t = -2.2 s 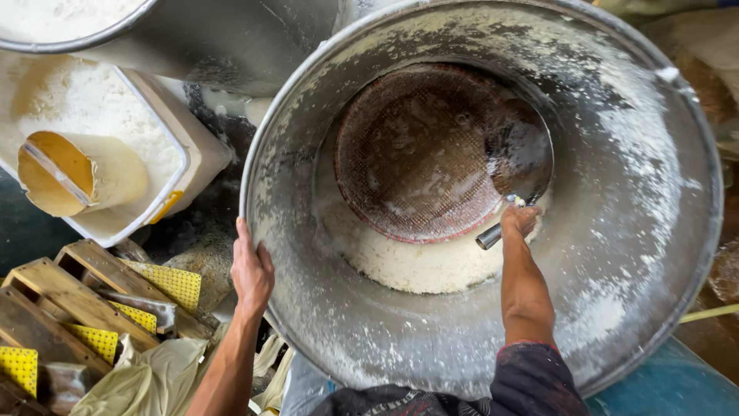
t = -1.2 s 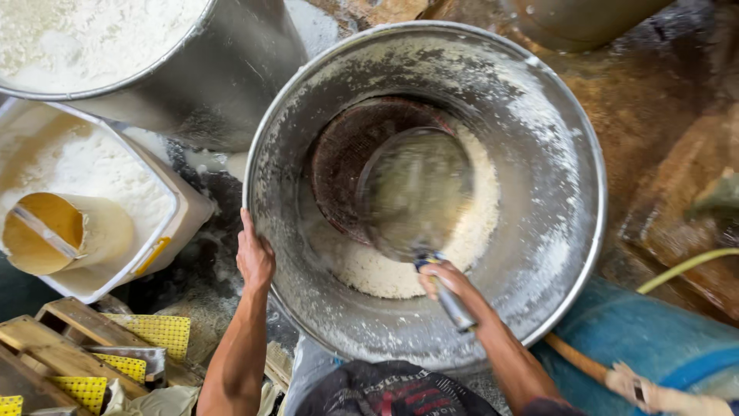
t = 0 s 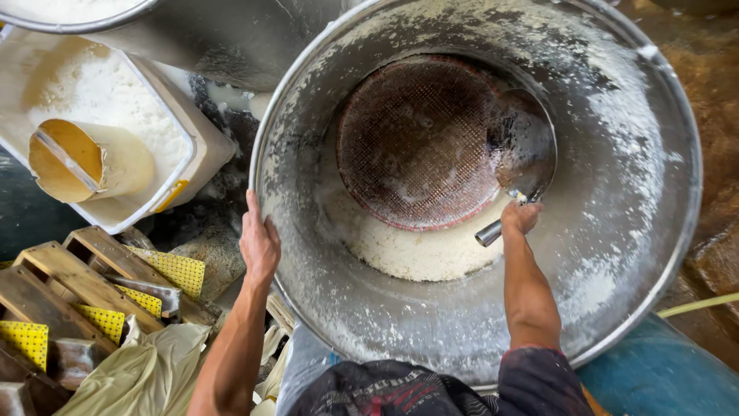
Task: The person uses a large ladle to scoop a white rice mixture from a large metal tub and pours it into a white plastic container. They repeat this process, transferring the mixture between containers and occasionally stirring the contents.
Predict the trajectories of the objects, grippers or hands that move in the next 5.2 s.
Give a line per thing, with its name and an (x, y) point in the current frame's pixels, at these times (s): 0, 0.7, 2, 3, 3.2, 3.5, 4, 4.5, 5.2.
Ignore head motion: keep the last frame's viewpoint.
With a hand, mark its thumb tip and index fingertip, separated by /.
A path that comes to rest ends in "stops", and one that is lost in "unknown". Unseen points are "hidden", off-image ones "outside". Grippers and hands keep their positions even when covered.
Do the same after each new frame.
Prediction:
large metal ladle: (521, 156) (388, 159) (431, 132) outside outside outside outside outside outside
left hand: (268, 220)/(244, 193) (271, 221)/(247, 193) (236, 254)/(225, 237) (155, 263)/(156, 265) (167, 270)/(167, 275) (179, 278)/(186, 284) (166, 269)/(168, 272) (173, 264)/(173, 268) (167, 251)/(168, 252)
right hand: (513, 200)/(537, 204) (391, 210)/(391, 216) (401, 236)/(403, 244) outside outside outside outside outside outside

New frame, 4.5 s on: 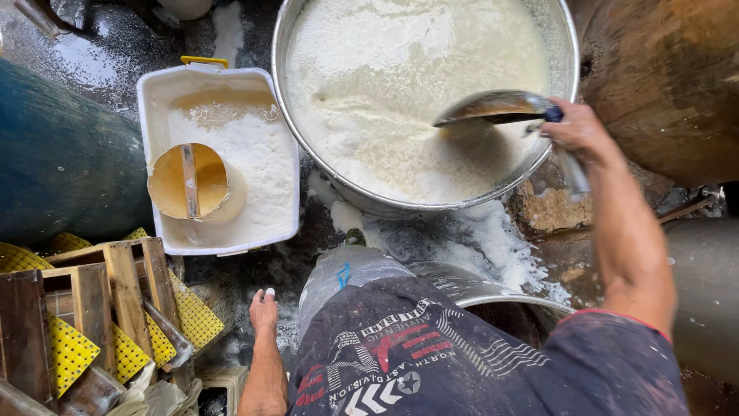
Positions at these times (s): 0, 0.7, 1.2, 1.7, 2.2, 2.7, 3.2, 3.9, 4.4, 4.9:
large metal ladle: (502, 110) (547, 94) (499, 162) (402, 140) (350, 38) (392, 141) (489, 214) (546, 131) (464, 184) (372, 94)
left hand: (271, 286)/(260, 284) (282, 276)/(272, 270) (293, 266)/(285, 259) (287, 273)/(278, 267) (277, 298)/(269, 295) (285, 269)/(275, 265) (298, 256)/(288, 251) (293, 266)/(286, 260) (306, 256)/(299, 249) (297, 275)/(288, 270)
right hand: (540, 131)/(544, 100) (552, 124)/(560, 87) (501, 199)/(525, 171) (438, 193)/(450, 163) (382, 65)/(395, 50) (420, 171)/(430, 140) (517, 249)/(528, 209) (546, 165)/(558, 129) (470, 222)/(492, 190) (414, 145)/(425, 120)

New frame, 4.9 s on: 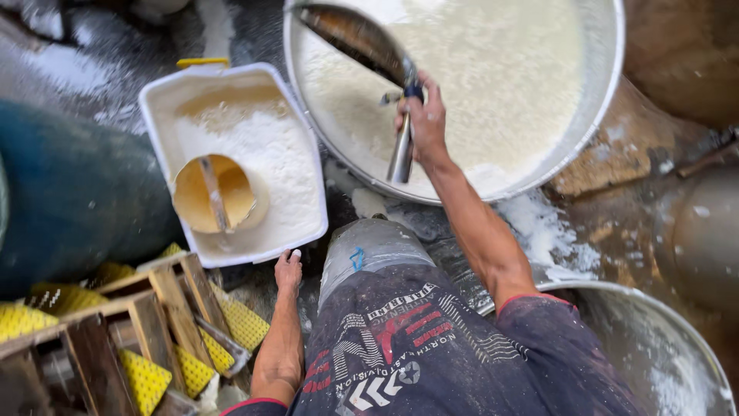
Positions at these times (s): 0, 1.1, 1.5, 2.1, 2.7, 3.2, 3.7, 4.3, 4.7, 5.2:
large metal ladle: (360, 49) (443, 173) (496, 177) (584, 154) (481, 126) (337, 237) (329, 390) outside outside outside
left hand: (298, 247)/(288, 243) (300, 244)/(289, 240) (300, 250)/(289, 246) (306, 250)/(294, 247) (296, 241)/(284, 236) (323, 340)/(315, 343) outside outside outside outside
right hand: (407, 102)/(418, 75) (493, 202)/(497, 168) (550, 182)/(540, 153) (656, 148)/(636, 117) (565, 179)/(548, 114) (382, 220)/(347, 200) (338, 356)/(300, 372) outside outside outside

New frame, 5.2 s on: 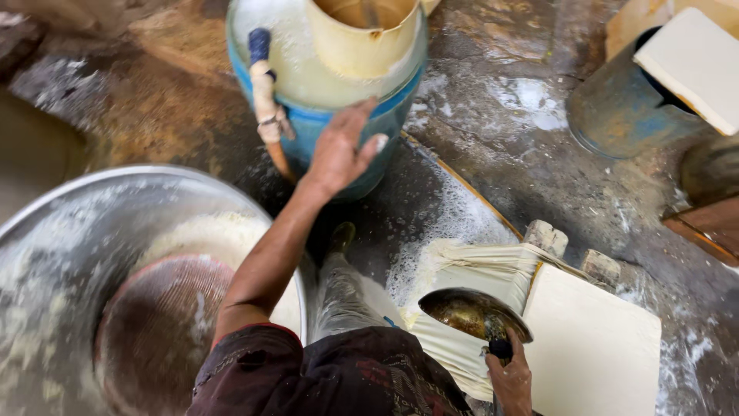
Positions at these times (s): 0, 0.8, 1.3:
large metal ladle: (477, 318) outside outside
left hand: (379, 140)/(372, 99) (533, 291)/(560, 274) (556, 305)/(590, 286)
right hand: (489, 356)/(511, 332) outside outside

